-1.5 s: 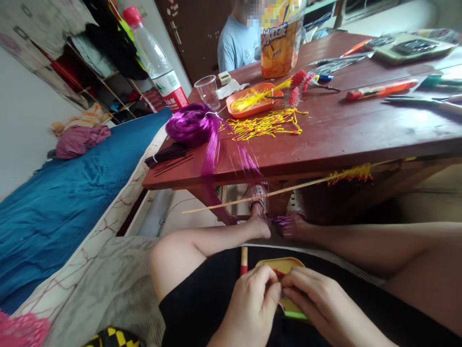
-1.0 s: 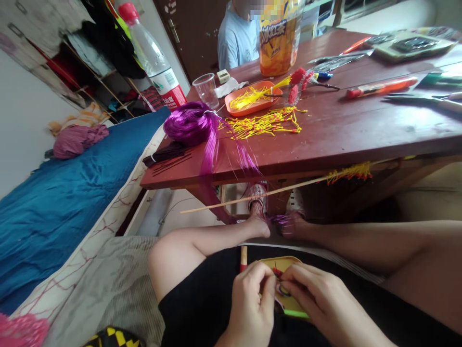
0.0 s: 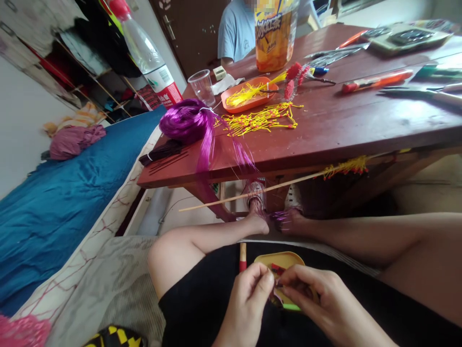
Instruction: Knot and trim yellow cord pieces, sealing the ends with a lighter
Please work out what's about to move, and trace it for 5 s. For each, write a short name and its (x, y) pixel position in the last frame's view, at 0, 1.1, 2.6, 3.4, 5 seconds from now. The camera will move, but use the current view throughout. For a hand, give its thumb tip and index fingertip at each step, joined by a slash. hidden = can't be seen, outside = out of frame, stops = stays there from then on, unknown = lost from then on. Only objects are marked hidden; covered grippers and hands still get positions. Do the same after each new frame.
yellow cord piece: (275, 282) (260, 276) (285, 284) (285, 286) (273, 271)
green-handled needle tool: (291, 307) hidden (317, 275) (309, 281) (302, 296)
left hand: (275, 271)/(274, 291) (258, 261)/(256, 278) (281, 282)/(283, 293) (279, 282)/(291, 299) (271, 275)/(275, 293)

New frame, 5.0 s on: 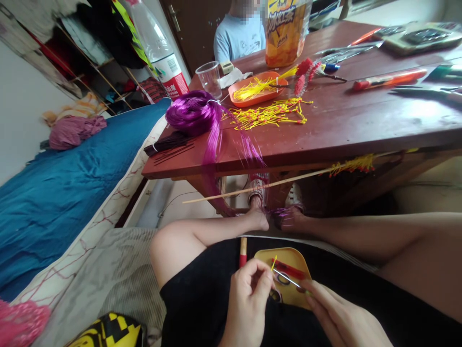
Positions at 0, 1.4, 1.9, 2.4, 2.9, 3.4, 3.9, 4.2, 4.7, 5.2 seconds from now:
yellow cord piece: (274, 263) hidden hidden hidden outside outside (389, 290) (400, 284) (404, 275) (317, 264)
green-handled needle tool: (302, 288) (331, 268) (331, 306) outside hidden hidden hidden hidden hidden hidden
red and tan block: (243, 253) (311, 319) outside outside outside outside (294, 306) (243, 277) (237, 244) (246, 256)
left hand: (273, 267)/(276, 284) outside/(311, 345) outside outside outside outside (298, 319)/(300, 283) (230, 255)/(241, 253) (248, 247)/(245, 237) (305, 287)/(306, 275)
right hand: (309, 299)/(293, 299) (330, 269)/(335, 299) (325, 287)/(317, 305) outside (298, 325)/outside (298, 312)/(310, 339) (392, 266)/(389, 286) (391, 260)/(399, 288) (392, 248)/(399, 272) (313, 251)/(317, 269)

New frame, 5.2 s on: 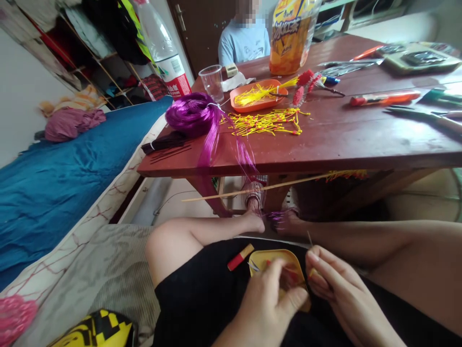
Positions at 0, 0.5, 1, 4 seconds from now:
yellow cord piece: (310, 265) (252, 256) (242, 266) (265, 295)
small pink scissors: (256, 269) (263, 277) (258, 274) (290, 307)
left hand: (298, 287)/(299, 276) (240, 258)/(240, 262) (225, 255)/(227, 272) (265, 271)/(264, 289)
right hand: (307, 252)/(310, 271) (278, 292)/(271, 296) (266, 279)/(265, 280) (291, 314)/(276, 302)

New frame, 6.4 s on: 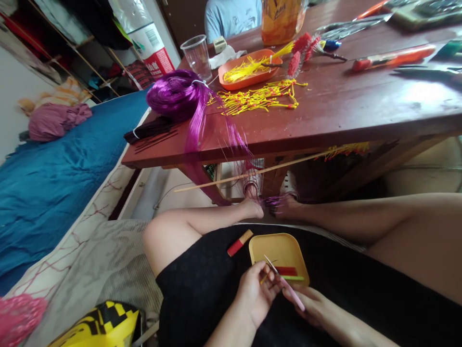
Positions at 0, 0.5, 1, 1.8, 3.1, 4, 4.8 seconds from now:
yellow cord piece: (264, 280) (246, 268) (247, 276) (245, 277) (262, 277) stops
small pink scissors: (285, 284) (314, 291) (274, 256) stops
red lighter: (286, 271) (286, 271) (286, 271) hidden (271, 282) stops
left hand: (264, 261)/(266, 271) (247, 250)/(247, 263) (248, 270)/(249, 293) (245, 268)/(243, 289) (261, 275)/(257, 292) (262, 274)/(257, 294) (260, 271)/(255, 290)
right hand: (283, 289)/(280, 301) (316, 302)/(312, 295) (290, 255)/(281, 248) (282, 264)/(267, 258) (271, 263)/(279, 293) (274, 264)/(278, 293) (277, 263)/(277, 289)

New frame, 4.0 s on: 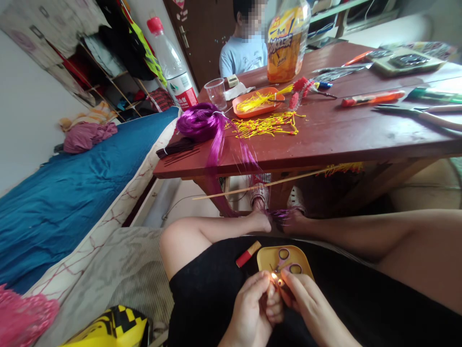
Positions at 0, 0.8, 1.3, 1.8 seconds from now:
red lighter: (282, 285) (282, 284) (283, 286) (313, 270)
right hand: (283, 267)/(288, 299) (286, 266)/(286, 296) (286, 269)/(281, 294) (322, 282)/(307, 269)

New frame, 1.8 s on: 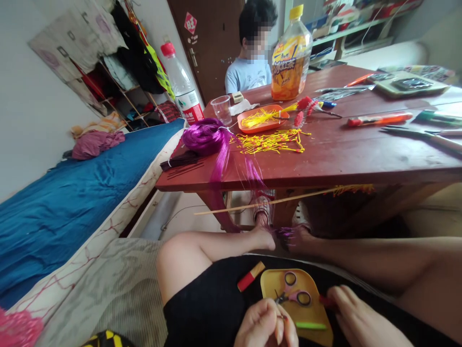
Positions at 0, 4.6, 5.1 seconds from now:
left hand: (272, 307)/(276, 340) (257, 246)/(254, 245) unknown

